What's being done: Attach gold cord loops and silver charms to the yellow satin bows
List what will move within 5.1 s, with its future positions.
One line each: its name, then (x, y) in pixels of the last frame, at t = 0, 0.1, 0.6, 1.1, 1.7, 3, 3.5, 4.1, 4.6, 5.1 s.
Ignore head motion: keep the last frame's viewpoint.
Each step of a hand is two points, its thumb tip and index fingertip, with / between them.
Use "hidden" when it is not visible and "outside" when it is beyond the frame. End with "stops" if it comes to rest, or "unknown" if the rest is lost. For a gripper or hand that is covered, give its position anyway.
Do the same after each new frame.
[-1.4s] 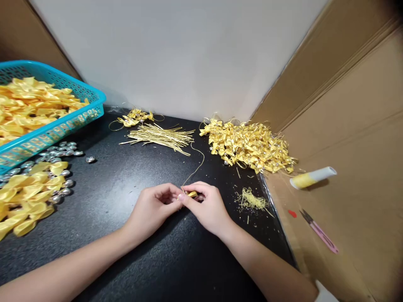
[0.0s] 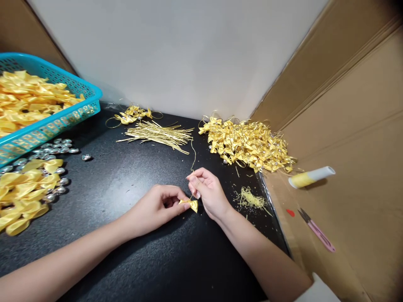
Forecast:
yellow satin bow with silver charm: (190, 204) (191, 201) (193, 203) (192, 213) (188, 217) stops
gold cord piece: hidden hidden hidden hidden hidden (184, 193) (180, 190) (185, 183) (190, 188) (192, 189)
thin yellow thread with needle: (194, 159) (195, 159) (196, 157) (183, 172) (182, 175) (189, 173) stops
left hand: (193, 205)/(188, 212) (192, 203)/(191, 209) (193, 203)/(188, 211) (192, 209)/(191, 213) (173, 182)/(176, 182) (175, 194)/(167, 200) (175, 194)/(159, 206) (167, 182)/(173, 182) (171, 186)/(174, 183) (173, 187)/(175, 183)
right hand: (189, 176)/(191, 180) (191, 174)/(193, 179) (190, 176)/(193, 180) (189, 166)/(191, 169) (185, 142)/(184, 143) (196, 196)/(201, 205) (198, 192)/(193, 198) (200, 192)/(195, 192) (207, 189)/(202, 198) (196, 193)/(204, 201)

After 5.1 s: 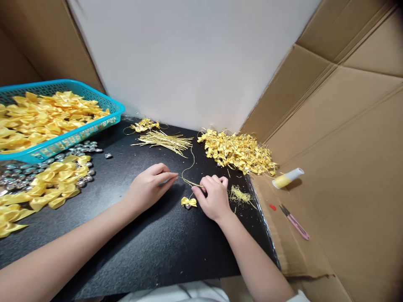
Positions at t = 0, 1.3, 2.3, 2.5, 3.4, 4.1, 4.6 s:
gold cord piece: (191, 182) (184, 184) (185, 185) (185, 187) (184, 191) (187, 196) (183, 192)
left hand: (177, 178)/(178, 177) (178, 178)/(180, 188) (182, 182)/(184, 180) (184, 184)/(186, 181) (189, 189)/(187, 179) (188, 192)/(186, 197) (183, 188)/(185, 191)
right hand: (194, 185)/(200, 193) (188, 192)/(185, 194) (183, 194)/(185, 188) (183, 195)/(185, 188) (186, 193)/(189, 190) (190, 193)/(187, 194) (191, 192)/(188, 191)

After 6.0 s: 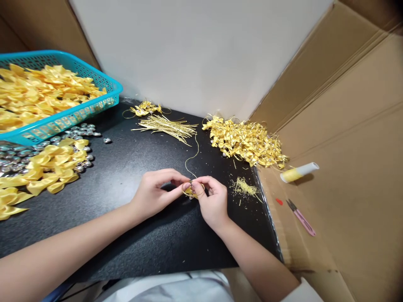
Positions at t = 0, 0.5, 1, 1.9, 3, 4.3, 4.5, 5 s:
yellow satin bow with silver charm: (191, 193) (191, 193) (191, 193) (201, 194) (192, 169) (191, 173) (192, 175) (188, 175)
gold cord piece: (193, 190) (190, 190) (202, 184) (210, 213) (193, 186) (183, 180) stops
left hand: (189, 185)/(190, 185) (189, 184)/(190, 187) (191, 191)/(191, 187) (208, 191)/(202, 193) (193, 174)/(187, 180) (192, 180)/(187, 185) (190, 183)/(186, 189) (187, 182)/(185, 188)
right hand: (193, 182)/(192, 185) (193, 182)/(190, 180) (200, 178)/(198, 182) (207, 202)/(207, 211) (194, 180)/(195, 184) (192, 186)/(190, 182) (198, 181)/(193, 170) (195, 185)/(193, 190)

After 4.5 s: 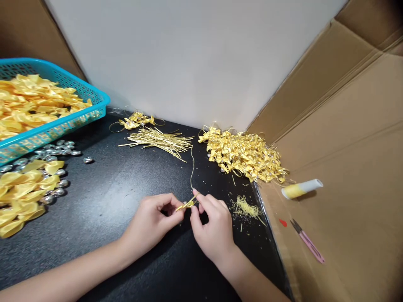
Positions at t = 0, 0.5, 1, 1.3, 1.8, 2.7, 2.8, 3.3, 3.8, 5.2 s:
yellow satin bow with silver charm: (188, 205) (183, 205) (158, 173) (148, 161) (138, 148) (169, 166) (170, 168) (174, 191) (176, 190) (178, 183)
gold cord piece: (180, 208) (179, 206) (153, 172) (144, 162) (137, 149) (156, 164) (158, 166) (162, 187) (168, 184) (171, 178)
thin yellow thread with needle: (192, 174) (191, 174) (186, 214) (196, 195) (202, 184) (210, 179) (210, 180) (210, 179) (205, 170) (185, 201)
left hand: (185, 211)/(181, 217) (182, 209)/(179, 216) (162, 175)/(157, 180) (156, 162)/(152, 165) (155, 148)/(151, 149) (172, 164)/(167, 166) (174, 166)/(169, 169) (178, 191)/(170, 191) (179, 190)/(170, 193) (184, 186)/(174, 192)
right hand: (195, 207)/(190, 193) (191, 212)/(189, 218) (206, 251)/(207, 271) (230, 225)/(227, 236) (249, 207)/(243, 208) (185, 166)/(179, 176) (184, 168)/(178, 181) (176, 170)/(175, 182) (243, 136)/(244, 139) (191, 200)/(199, 217)

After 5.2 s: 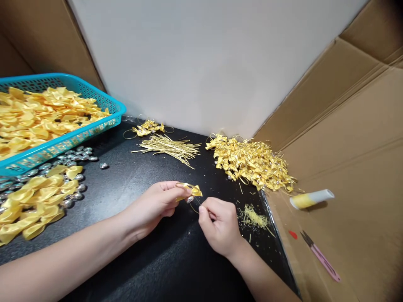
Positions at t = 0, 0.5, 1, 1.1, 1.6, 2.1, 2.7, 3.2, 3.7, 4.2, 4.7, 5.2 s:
yellow satin bow with silver charm: (193, 191) (194, 193) (195, 195) (195, 195) (196, 195) (198, 201) (198, 202) (198, 201) (198, 199) (198, 200) (198, 201) (199, 204)
gold cord piece: (183, 185) (183, 189) (185, 189) (185, 189) (182, 194) (179, 209) (177, 209) (180, 209) (181, 206) (182, 209) (180, 208) (180, 214)
left hand: (196, 193)/(186, 199) (194, 195)/(184, 201) (198, 196)/(186, 203) (198, 196)/(187, 203) (199, 196)/(185, 205) (198, 201)/(190, 205) (198, 203)/(191, 206) (200, 202)/(191, 206) (199, 201)/(189, 206) (200, 202)/(190, 207) (199, 202)/(190, 206) (200, 206)/(191, 212)
right hand: (202, 208)/(210, 226) (203, 208)/(212, 226) (204, 208)/(211, 226) (204, 207)/(211, 226) (204, 205)/(203, 221) (206, 207)/(202, 208) (207, 207)/(203, 214) stops

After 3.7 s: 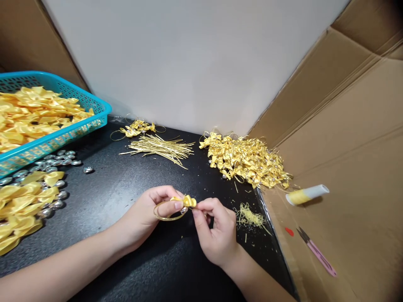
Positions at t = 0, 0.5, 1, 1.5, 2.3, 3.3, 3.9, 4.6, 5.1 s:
gold cord piece: (169, 211) (170, 214) (168, 213) (168, 220) (171, 215) (169, 214) (171, 218) (171, 211) (168, 204)
left hand: (188, 205)/(178, 210) (190, 206)/(180, 211) (189, 206)/(180, 210) (190, 210)/(181, 217) (189, 208)/(181, 216) (189, 205)/(181, 211) (189, 209)/(181, 217) stops

